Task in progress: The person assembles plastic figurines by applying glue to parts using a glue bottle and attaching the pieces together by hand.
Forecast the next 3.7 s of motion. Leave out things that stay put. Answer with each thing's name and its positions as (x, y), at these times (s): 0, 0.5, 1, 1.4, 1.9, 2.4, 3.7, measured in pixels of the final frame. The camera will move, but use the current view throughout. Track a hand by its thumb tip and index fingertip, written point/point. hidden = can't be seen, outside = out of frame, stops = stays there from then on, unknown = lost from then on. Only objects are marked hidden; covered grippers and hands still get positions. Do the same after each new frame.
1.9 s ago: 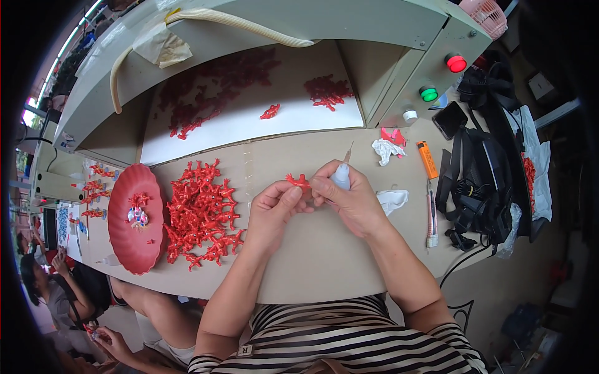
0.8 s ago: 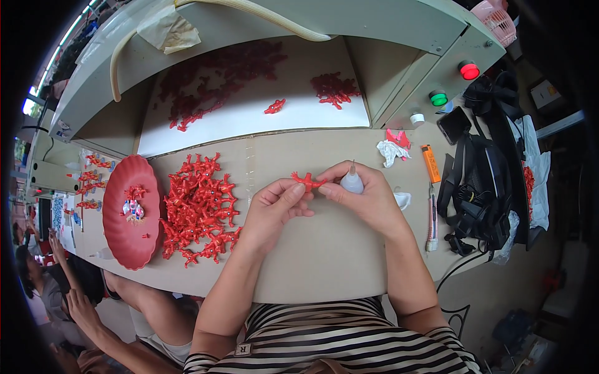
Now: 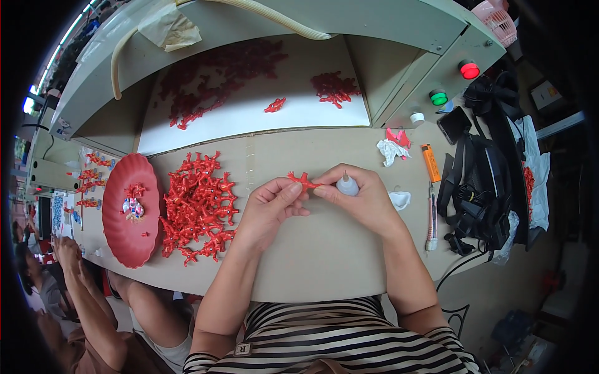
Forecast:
glue bottle with needle tip: (347, 186) (352, 182) (344, 187) (342, 185) (354, 180) (359, 176) (353, 181)
red plastic figurine: (303, 182) (304, 182) (298, 182) (296, 181) (312, 177) (317, 171) (311, 175)
left hand: (295, 185)/(304, 187) (297, 186)/(304, 188) (292, 187)/(299, 189) (291, 185)/(298, 188) (306, 180)/(311, 186) (309, 176)/(317, 179) (304, 180)/(313, 184)
right hand: (323, 193)/(322, 186) (326, 191)/(326, 184) (319, 191)/(320, 184) (319, 188)/(319, 182) (331, 182)/(332, 178) (334, 175)/(336, 173) (329, 182)/(331, 179)

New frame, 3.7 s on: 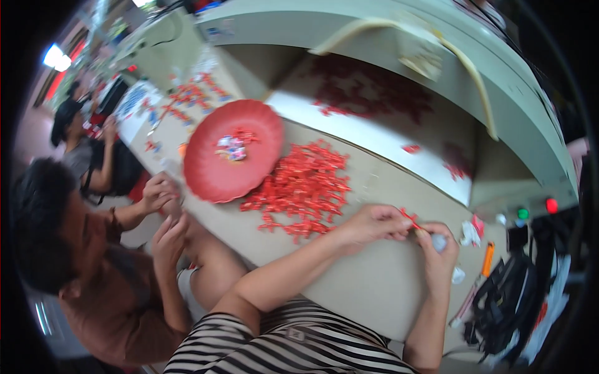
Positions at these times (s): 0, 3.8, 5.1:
red plastic figurine: (412, 221) (401, 219) (399, 219)
left hand: (408, 221)/(409, 228) (393, 221)/(396, 225) (392, 218)/(395, 225)
right hand: (422, 234)/(423, 232) (412, 236)/(415, 231) (409, 238)/(413, 233)

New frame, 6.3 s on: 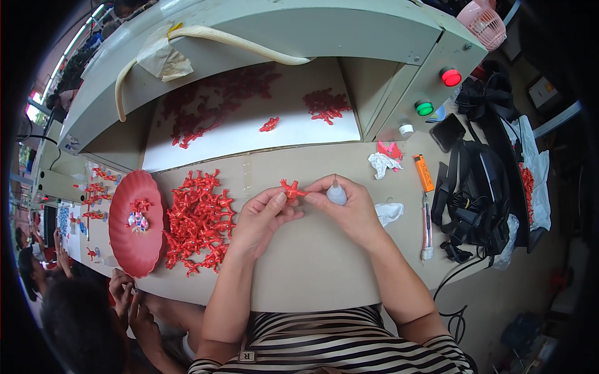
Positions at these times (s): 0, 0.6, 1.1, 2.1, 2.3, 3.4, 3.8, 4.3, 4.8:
red plastic figurine: (292, 191) (294, 191) (292, 192) (291, 192) (291, 192) (292, 191) (305, 189) (298, 187) (305, 188)
left hand: (280, 195)/(293, 194) (284, 195)/(293, 195) (285, 196)/(292, 196) (284, 197)/(290, 197) (284, 196)/(291, 197) (285, 196)/(291, 196) (295, 193)/(301, 195) (293, 192)/(299, 193) (299, 193)/(304, 195)

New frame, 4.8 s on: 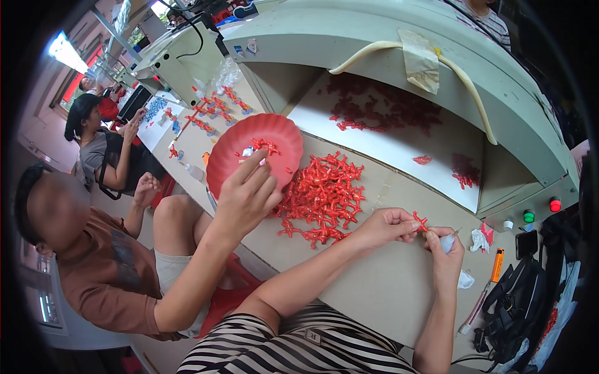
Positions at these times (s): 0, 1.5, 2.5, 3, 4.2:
left hand: (416, 224)/(417, 228) (415, 226)/(416, 229) (404, 224)/(405, 226) (403, 224)/(406, 226) (405, 233)/(413, 213)

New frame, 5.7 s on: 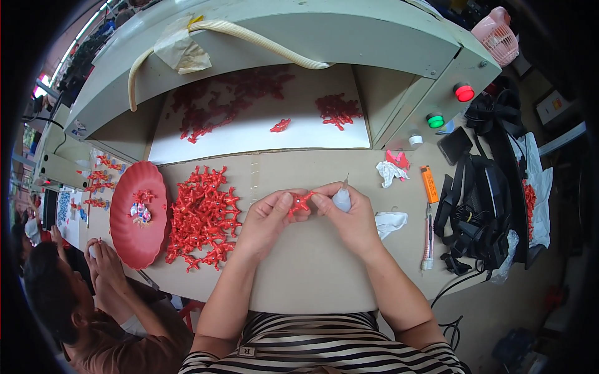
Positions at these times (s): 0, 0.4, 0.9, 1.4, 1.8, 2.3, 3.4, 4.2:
glue bottle with needle tip: (342, 199) (343, 196) (342, 197) (343, 198) (342, 197) (343, 195) (354, 188) (350, 193)
red plastic figurine: (299, 203) (298, 197) (299, 194) (300, 195) (299, 195) (304, 192) (295, 220) (248, 225)
left hand: (293, 200)/(304, 192) (298, 209)/(298, 187) (293, 199)/(306, 195) (296, 201)/(306, 200) (297, 202)/(307, 201) (300, 200)/(311, 200) (297, 230)/(294, 210) (73, 246)/(71, 241)
right hand: (319, 200)/(316, 197) (324, 195)/(318, 195) (319, 201)/(315, 197) (320, 202)/(318, 199) (320, 201)/(318, 199) (324, 196)/(319, 194) (335, 186)/(330, 179) (330, 191)/(324, 183)

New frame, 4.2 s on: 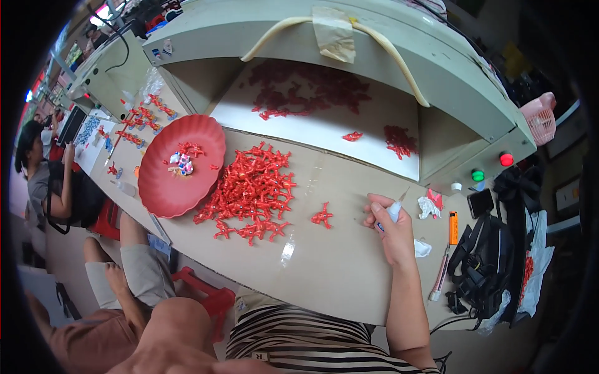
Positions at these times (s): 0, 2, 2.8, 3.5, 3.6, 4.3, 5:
glue bottle with needle tip: (391, 214) (387, 211) (405, 200) (406, 211) (406, 211) (393, 217) (391, 217)
red plastic figurine: hidden hidden (363, 217) (345, 207) (345, 206) (344, 207) hidden
left hand: (123, 156)/(124, 149) (365, 174)/(365, 165) (360, 224)/(365, 216) (343, 210)/(348, 198) (342, 208)/(347, 196) (338, 204)/(348, 199) unknown
right hand: (375, 207)/(370, 199) (374, 207)/(377, 200) (395, 198)/(397, 191) (404, 212)/(406, 209) (403, 213)/(406, 210) (382, 219)/(393, 214) (379, 218)/(390, 214)

